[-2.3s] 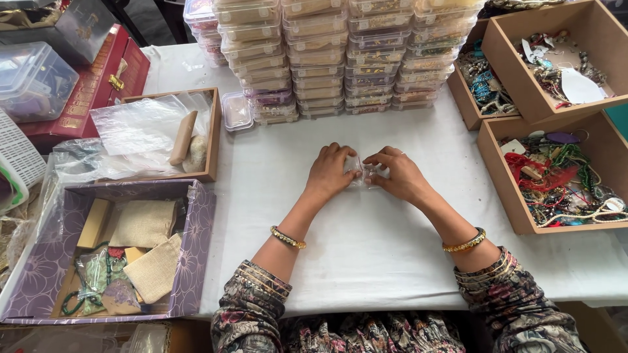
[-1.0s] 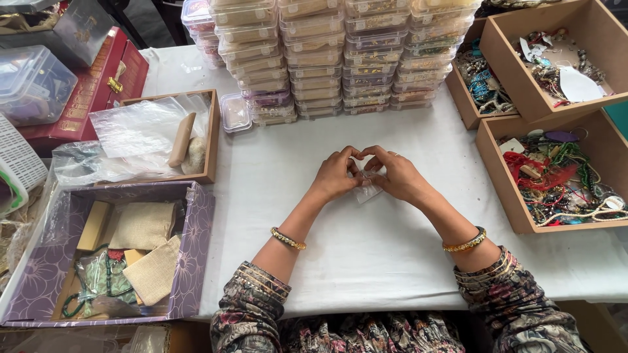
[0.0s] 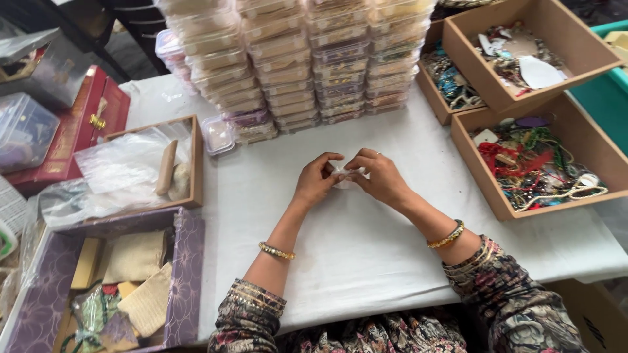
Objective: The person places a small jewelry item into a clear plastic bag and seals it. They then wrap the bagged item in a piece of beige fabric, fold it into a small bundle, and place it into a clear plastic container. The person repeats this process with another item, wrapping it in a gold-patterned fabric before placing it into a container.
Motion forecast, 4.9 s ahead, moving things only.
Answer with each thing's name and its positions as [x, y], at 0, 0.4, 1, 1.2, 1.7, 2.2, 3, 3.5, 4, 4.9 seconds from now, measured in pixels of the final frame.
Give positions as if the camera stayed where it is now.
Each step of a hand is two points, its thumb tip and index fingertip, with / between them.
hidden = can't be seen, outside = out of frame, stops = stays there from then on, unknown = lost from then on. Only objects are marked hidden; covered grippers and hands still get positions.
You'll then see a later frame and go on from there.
small clear plastic bag with jewelry: [342, 176] [347, 178] [339, 176] [341, 177] [340, 172] [346, 167] [347, 168] [353, 167] [357, 165] [351, 165]
gold-patterned fabric pouch: hidden hidden hidden hidden hidden hidden outside outside outside [6, 100]
left hand: [345, 176]/[343, 161] [343, 172]/[344, 165] [343, 179]/[342, 159] [344, 179]/[342, 159] [346, 172]/[345, 156] [350, 168]/[346, 168] [52, 274]/[31, 240] [41, 295]/[42, 273] outside [33, 122]/[34, 128]
right hand: [349, 175]/[347, 167] [348, 191]/[347, 173] [347, 179]/[349, 175] [348, 176]/[353, 174] [347, 178]/[351, 169] [344, 177]/[347, 163] [350, 176]/[345, 165] [354, 174]/[350, 163] stops

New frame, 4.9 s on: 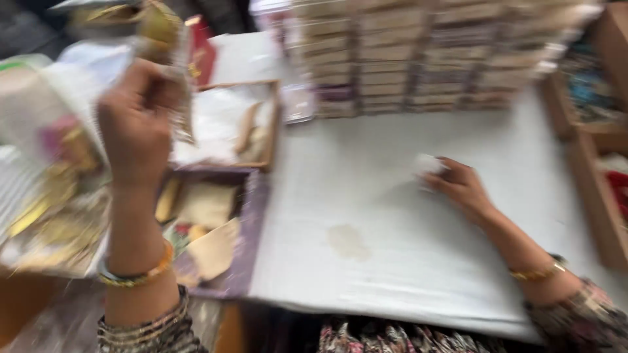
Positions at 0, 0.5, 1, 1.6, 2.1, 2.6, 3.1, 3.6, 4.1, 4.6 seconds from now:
small clear plastic bag with jewelry: [428, 169] [496, 135] [488, 133] [508, 132] [495, 135] [482, 138] [462, 146] hidden hidden hidden
gold-patterned fabric pouch: [169, 64] [475, 164] [436, 157] [492, 82] [426, 162] [419, 160] [419, 161] [428, 158] [429, 173] [425, 167]
left hand: [169, 84]/[170, 89] [443, 153]/[459, 124] [429, 133]/[429, 114] [441, 118]/[443, 111] [469, 194]/[456, 175] [441, 172]/[450, 159] [439, 166]/[444, 150] [448, 160]/[461, 143] [433, 155]/[441, 143] [446, 222]/[447, 196]
right hand: [431, 179]/[424, 170] [492, 136]/[493, 128] [482, 134]/[482, 128] [502, 130]/[504, 125] [484, 138]/[490, 130] [476, 144]/[486, 134] [463, 153]/[468, 140] [468, 164]/[467, 156] [448, 174]/[446, 167] [464, 175]/[453, 167]

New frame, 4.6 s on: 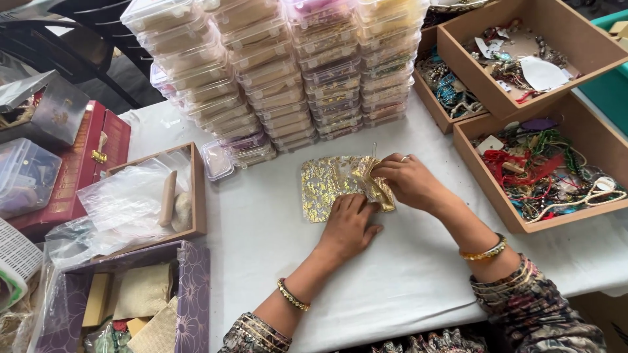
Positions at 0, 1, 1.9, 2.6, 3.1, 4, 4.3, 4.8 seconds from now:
gold-patterned fabric pouch: [343, 186] [343, 187] [348, 180] [344, 185] [340, 173] [364, 190] [357, 192] [367, 205]
left hand: [381, 229]/[374, 205] [377, 230]/[373, 204] [347, 224]/[346, 185] [333, 197]/[335, 177] [321, 180]/[324, 179] [332, 199]/[319, 208] [329, 203]/[322, 183] [354, 215]/[360, 208]
right hand: [384, 181]/[374, 176] [378, 166]/[370, 149] [377, 177]/[375, 169] [348, 158]/[350, 151] [364, 176]/[370, 157] [392, 179]/[397, 171] [383, 184]/[390, 159] [390, 175]/[388, 165]

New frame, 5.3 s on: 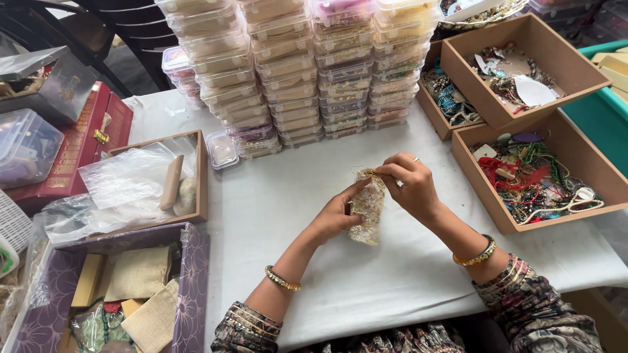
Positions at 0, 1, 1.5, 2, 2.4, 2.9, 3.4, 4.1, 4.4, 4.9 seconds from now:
gold-patterned fabric pouch: [367, 207] [363, 199] [367, 201] [361, 201] [359, 197] [363, 198] [362, 199] [365, 201] stops
left hand: [362, 220]/[370, 179] [359, 208]/[363, 174] [361, 207]/[369, 195] [344, 193]/[346, 171] [354, 199]/[345, 170] [356, 193]/[356, 189] [362, 198]/[358, 183] [362, 199]/[360, 193] [365, 201]/[359, 186] [356, 193]/[356, 179]
right hand: [378, 172]/[379, 170] [385, 176]/[367, 179] [377, 188]/[371, 182] [379, 193]/[371, 196] [376, 193]/[367, 166] [366, 205]/[360, 187] [368, 195]/[362, 185] [369, 196]/[365, 187] [367, 202]/[359, 183] [372, 202]/[368, 200]

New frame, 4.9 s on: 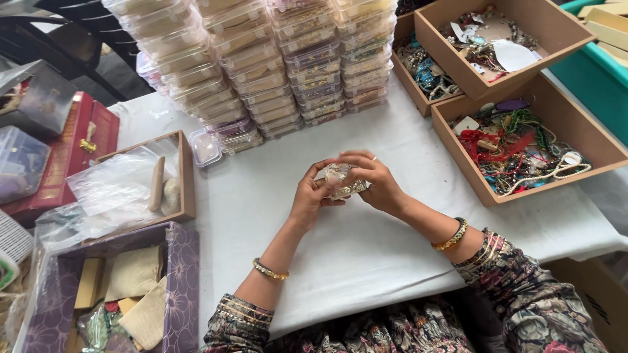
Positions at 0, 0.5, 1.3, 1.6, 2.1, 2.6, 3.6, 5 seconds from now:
gold-patterned fabric pouch: [344, 180] [342, 177] [340, 188] [341, 193] [347, 177] [342, 188] [323, 177] hidden
left hand: [332, 176]/[333, 162] [339, 182]/[324, 153] [337, 191]/[326, 160] [334, 195]/[326, 162] [322, 179]/[315, 163] [340, 186]/[327, 160] [313, 178]/[313, 169] outside
right hand: [350, 183]/[343, 182] [349, 177]/[345, 162] [344, 186]/[338, 175] [342, 187]/[341, 176] [356, 174]/[356, 171] [353, 189]/[354, 185] [328, 182]/[326, 178] unknown

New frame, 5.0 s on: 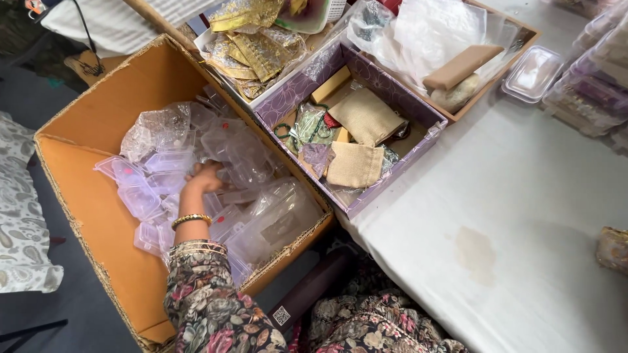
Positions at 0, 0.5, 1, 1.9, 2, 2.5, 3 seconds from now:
gold-patterned fabric pouch: hidden hidden [621, 275] outside outside outside outside
left hand: [233, 192]/[229, 166] [218, 159]/[199, 141] unknown

